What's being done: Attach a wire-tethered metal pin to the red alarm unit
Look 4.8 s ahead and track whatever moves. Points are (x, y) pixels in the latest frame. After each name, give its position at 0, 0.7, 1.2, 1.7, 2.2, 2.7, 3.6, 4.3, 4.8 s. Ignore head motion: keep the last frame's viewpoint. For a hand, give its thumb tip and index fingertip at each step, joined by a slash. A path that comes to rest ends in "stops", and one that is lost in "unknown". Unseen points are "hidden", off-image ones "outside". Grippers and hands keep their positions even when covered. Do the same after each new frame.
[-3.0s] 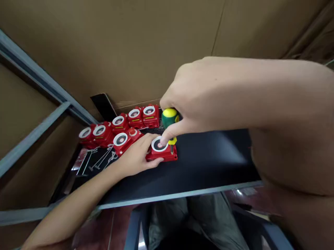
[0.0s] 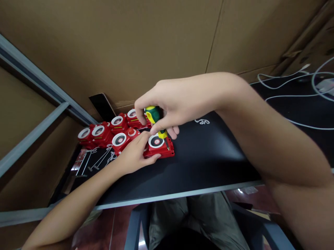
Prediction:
red alarm unit: (158, 147) (158, 147) (158, 147) (157, 147) (166, 151) (159, 149) (167, 148) (170, 149) (167, 146)
green and yellow screwdriver: (158, 123) (160, 124) (160, 125) (164, 121) (161, 136) (160, 135) (179, 119) (176, 125) (178, 129)
left hand: (159, 154)/(156, 139) (159, 154)/(157, 137) (158, 154)/(157, 136) (159, 154)/(156, 139) (157, 155)/(165, 141) (153, 156)/(162, 137) (169, 166)/(163, 137) (164, 161)/(168, 135) (162, 157)/(163, 135)
right hand: (152, 133)/(141, 129) (153, 130)/(155, 124) (145, 135)/(165, 125) (152, 139)/(149, 129) (152, 137)/(132, 158) (141, 129)/(149, 131) (171, 97)/(175, 103) (152, 132)/(177, 130) (154, 150)/(166, 141)

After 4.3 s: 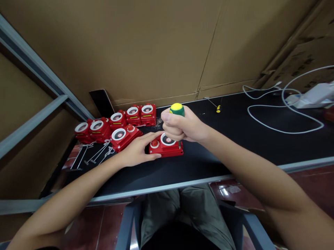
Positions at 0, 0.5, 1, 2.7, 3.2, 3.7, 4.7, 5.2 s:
green and yellow screwdriver: (177, 118) (179, 121) (185, 133) hidden hidden (192, 139) (190, 121) (181, 120)
right hand: (158, 122)/(177, 124) (160, 135)/(167, 133) (190, 111)/(188, 147) unknown

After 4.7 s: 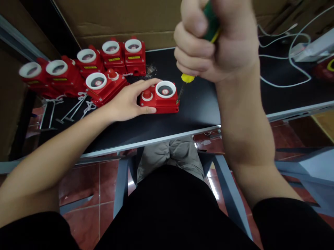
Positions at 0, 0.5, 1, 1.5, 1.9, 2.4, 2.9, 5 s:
red alarm unit: (160, 97) (158, 98) (158, 101) (151, 94) (147, 88) (146, 87) (148, 84) (172, 51)
green and yellow screwdriver: (199, 52) (198, 31) (191, 16) (227, 39) (211, 61) (204, 66) (206, 72) (199, 69)
short white string: (192, 73) (192, 73) (192, 73) (192, 73) (192, 73) (192, 73) (192, 73) (187, 84)
left hand: (161, 113)/(163, 84) (152, 108)/(155, 82) (152, 112)/(157, 86) (143, 104)/(143, 77) (140, 98)/(140, 73) (140, 97)/(138, 69) (140, 96)/(143, 70) (200, 66)/(187, 73)

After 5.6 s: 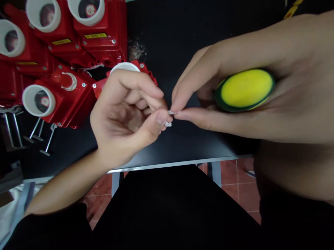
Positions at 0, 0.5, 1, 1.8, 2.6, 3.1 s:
green and yellow screwdriver: (243, 91) hidden (305, 24) (254, 53) (234, 91) (224, 87)
short white string: (169, 119) (177, 114) (160, 124) (161, 103) (163, 99) (159, 97)
small metal screw: hidden hidden (235, 67) (222, 75) (166, 106) (161, 103)
left hand: (171, 115)/(170, 97) (177, 115)/(176, 121) (172, 121)/(160, 123) (157, 96)/(162, 99) (163, 109)/(163, 103) (169, 117)/(162, 104)
right hand: (172, 112)/(173, 117) (176, 104)/(190, 110) (262, 46)/(260, 48) (235, 70)/(234, 76) (164, 114)/(169, 111) (152, 127)/(166, 112)

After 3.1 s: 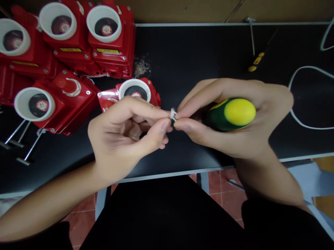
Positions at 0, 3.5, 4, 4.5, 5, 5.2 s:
green and yellow screwdriver: (230, 115) hidden (252, 76) (199, 100) (202, 107) (207, 108)
short white string: (173, 115) (151, 108) (128, 109) (131, 128) (135, 117) (145, 99)
small metal screw: (174, 119) (156, 105) (141, 87) (139, 89) (148, 93) (155, 100)
left hand: (180, 132)/(178, 122) (164, 109)/(150, 110) (136, 95)/(126, 102) (126, 91)/(130, 97) (138, 101)/(144, 101) (150, 107)/(149, 104)

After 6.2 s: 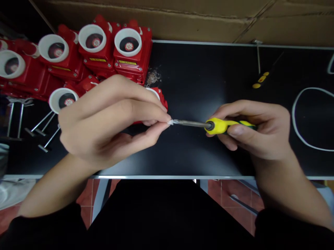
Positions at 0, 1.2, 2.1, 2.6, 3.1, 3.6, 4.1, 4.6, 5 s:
red alarm unit: (149, 103) (143, 106) (136, 81) (141, 84) (141, 85) (145, 87) (149, 98) (148, 95) (151, 97)
green and yellow screwdriver: (220, 126) (233, 121) (243, 107) (234, 107) (232, 107) (230, 107) (224, 110) (222, 104) (216, 106)
short white string: (171, 123) (170, 124) (178, 109) (175, 112) (174, 111) (173, 112) (173, 116) stops
small metal screw: (175, 122) (180, 119) (185, 96) (181, 98) (180, 97) (179, 99) (177, 105) stops
left hand: (171, 129)/(168, 119) (146, 124)/(158, 87) (148, 103)/(145, 41) (150, 112)/(149, 49) (149, 108)/(153, 50) (149, 107)/(158, 55) (153, 113)/(167, 76) (158, 122)/(154, 74) (160, 120)/(156, 80)
right hand: (222, 129)/(211, 120) (233, 124)/(219, 118) (241, 105)/(224, 105) (233, 106)/(221, 106) (230, 105)/(217, 106) (226, 106)/(217, 107) (216, 118)/(213, 109) (215, 114)/(221, 98) (214, 96)/(214, 98)

